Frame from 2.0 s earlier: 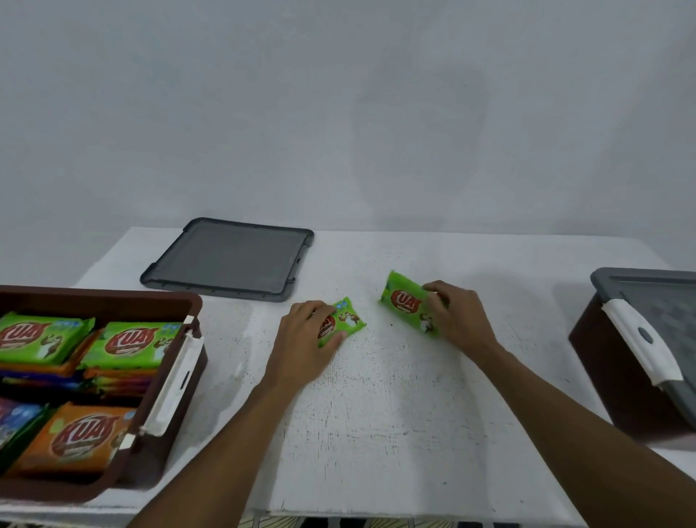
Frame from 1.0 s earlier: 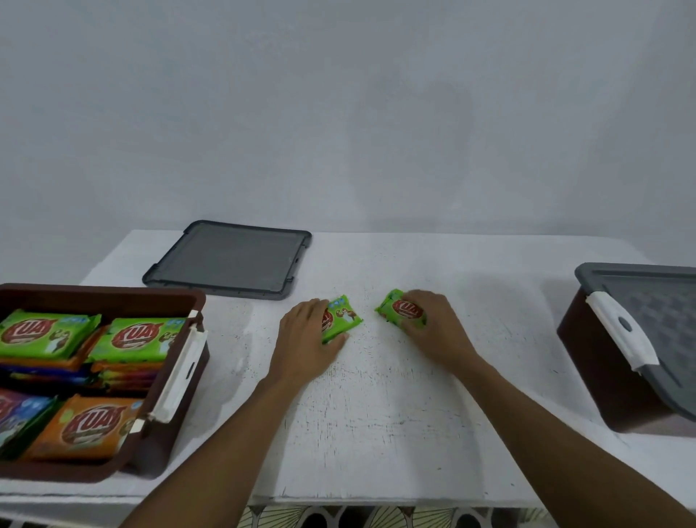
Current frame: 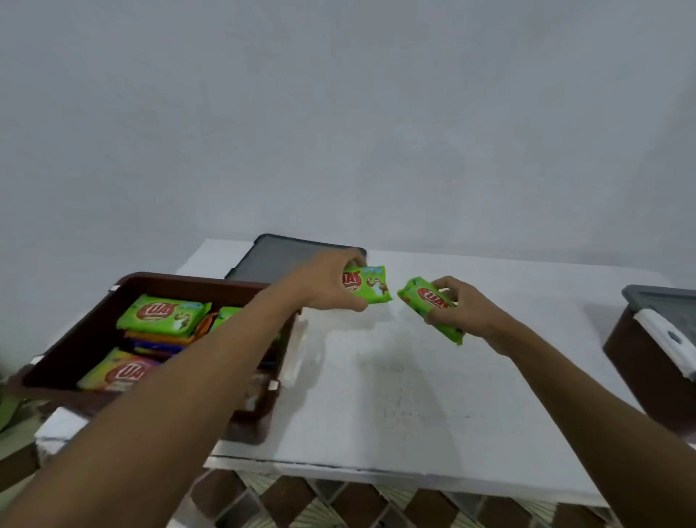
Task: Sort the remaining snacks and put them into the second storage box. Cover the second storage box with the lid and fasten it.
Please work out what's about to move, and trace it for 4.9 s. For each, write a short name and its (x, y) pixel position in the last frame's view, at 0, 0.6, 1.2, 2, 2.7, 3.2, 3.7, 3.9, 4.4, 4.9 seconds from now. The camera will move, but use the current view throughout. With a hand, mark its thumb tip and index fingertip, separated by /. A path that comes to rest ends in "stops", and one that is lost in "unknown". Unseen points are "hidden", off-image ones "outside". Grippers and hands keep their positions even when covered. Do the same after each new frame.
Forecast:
green snack packet: (359, 283) (164, 362) (164, 373) (175, 378) (157, 381) (152, 387) stops
green snack packet: (433, 307) (230, 374) (245, 382) (246, 383) (244, 388) (252, 389) stops
gray plastic lid: (294, 261) (294, 261) (294, 261) (294, 261) (294, 261) (294, 261) (296, 269) (302, 273) (291, 247) (248, 253)
left hand: (363, 306)/(363, 273) (158, 360)/(155, 354) (147, 373)/(166, 358) (164, 383)/(176, 378) (152, 368)/(176, 359) (183, 316)/(202, 300) (248, 243)/(244, 244) (259, 247)/(250, 245) (239, 209)/(236, 227) (153, 223)/(146, 210)
right hand: (423, 318)/(426, 292) (214, 351)/(222, 350) (220, 349)/(257, 360) (222, 334)/(242, 348) (212, 346)/(216, 352) (244, 293)/(242, 299) (336, 259)/(343, 257) (334, 259)/(353, 253) (331, 230)/(348, 231) (293, 225)/(298, 224)

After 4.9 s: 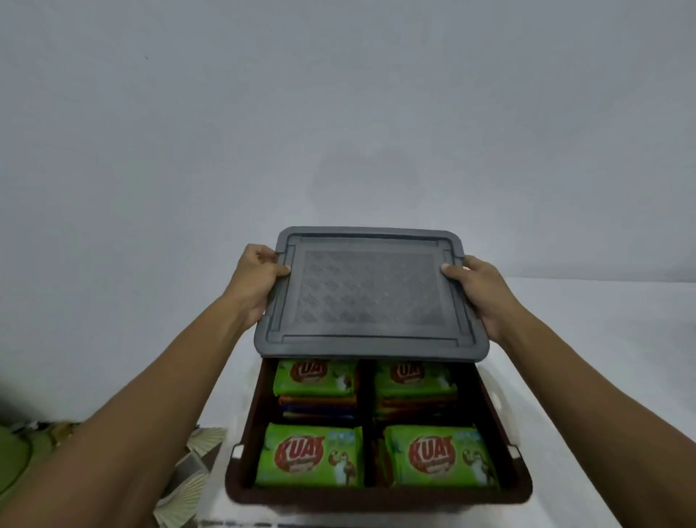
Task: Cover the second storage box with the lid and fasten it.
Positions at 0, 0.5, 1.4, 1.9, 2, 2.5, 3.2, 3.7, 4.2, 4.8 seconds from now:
gray plastic lid: (371, 292) (364, 370) (368, 394) (465, 393) (506, 389) (554, 369) (560, 351) (555, 378) stops
brown storage box of snacks: (375, 430) (375, 430) (368, 447) (461, 447) (502, 443) (552, 427) (564, 432) stops
left hand: (283, 267)/(277, 254) (264, 316)/(268, 295) (270, 352)/(272, 334) (361, 349)/(357, 334) (403, 346)/(393, 332) (461, 322)/(459, 338) (461, 313)/(460, 326) (470, 370)/(455, 366) (437, 353)/(446, 356) (457, 355)/(455, 359)
right hand: (443, 265)/(440, 262) (453, 323)/(456, 305) (453, 362)/(468, 329) (541, 364)/(545, 355) (582, 362)/(584, 354) (636, 349)/(642, 336) (651, 338)/(648, 347) (653, 389)/(640, 391) (647, 389)/(644, 390) (684, 383)/(640, 384)

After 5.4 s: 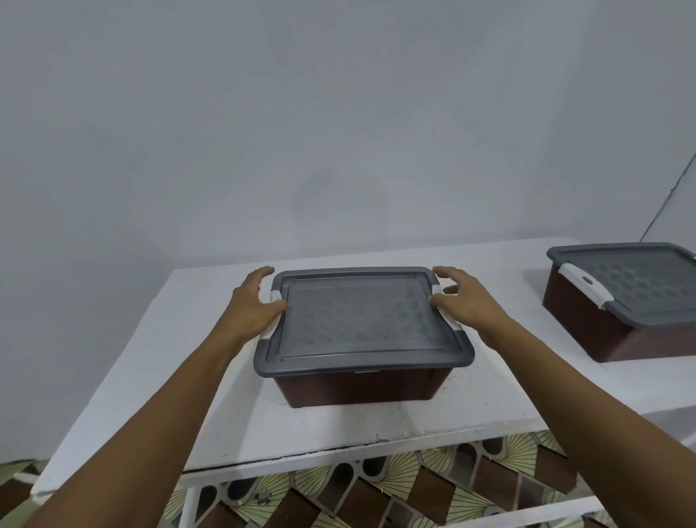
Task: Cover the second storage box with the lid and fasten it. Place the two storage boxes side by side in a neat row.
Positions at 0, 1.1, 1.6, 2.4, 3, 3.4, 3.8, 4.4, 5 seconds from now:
gray plastic lid: (360, 318) (359, 316) (358, 288) (344, 232) stops
brown storage box of snacks: (361, 359) (362, 357) (362, 323) (348, 258) stops
brown storage box with gray patterned lid: (629, 299) (629, 299) (629, 299) (629, 299) (629, 299) (629, 299) (693, 287) (648, 295) (586, 297)
left hand: (285, 299)/(274, 269) (307, 332)/(300, 320) (298, 299)/(300, 293) (299, 237)/(300, 233) (317, 236)/(313, 245) (404, 253)/(398, 241) (576, 265)/(552, 266) (541, 278)/(510, 263) (460, 280)/(457, 274)
right hand: (431, 294)/(432, 268) (427, 327)/(422, 312) (427, 286)/(422, 280) (397, 225)/(395, 231) (400, 234)/(398, 232) (496, 249)/(497, 231) (667, 281)/(665, 270) (652, 281)/(642, 271) (628, 261)/(608, 259)

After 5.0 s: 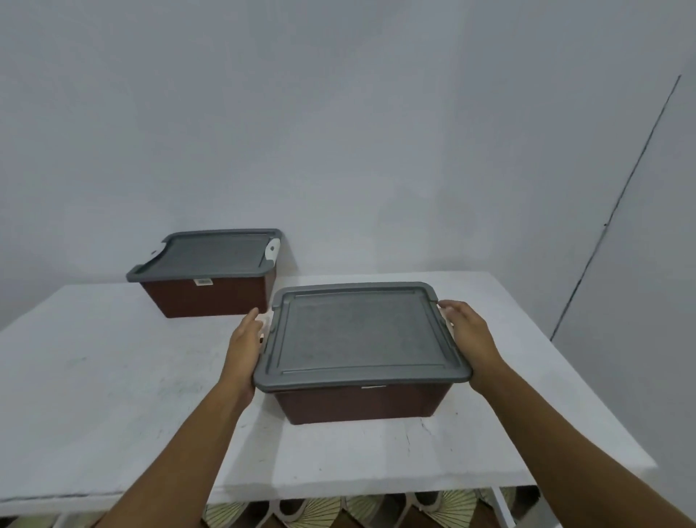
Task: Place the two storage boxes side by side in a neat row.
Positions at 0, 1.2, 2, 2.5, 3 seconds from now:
brown storage box with gray patterned lid: (360, 349) (361, 350) (361, 350) (358, 334) (344, 293)
left hand: (259, 318)/(270, 311) (281, 326)/(272, 327) (275, 322)/(274, 312) (295, 309)/(290, 302) (290, 265)/(287, 273)
right hand: (453, 308)/(437, 304) (437, 320)/(442, 327) (426, 320)/(433, 307) (422, 300)/(424, 293) (394, 263)/(396, 256)

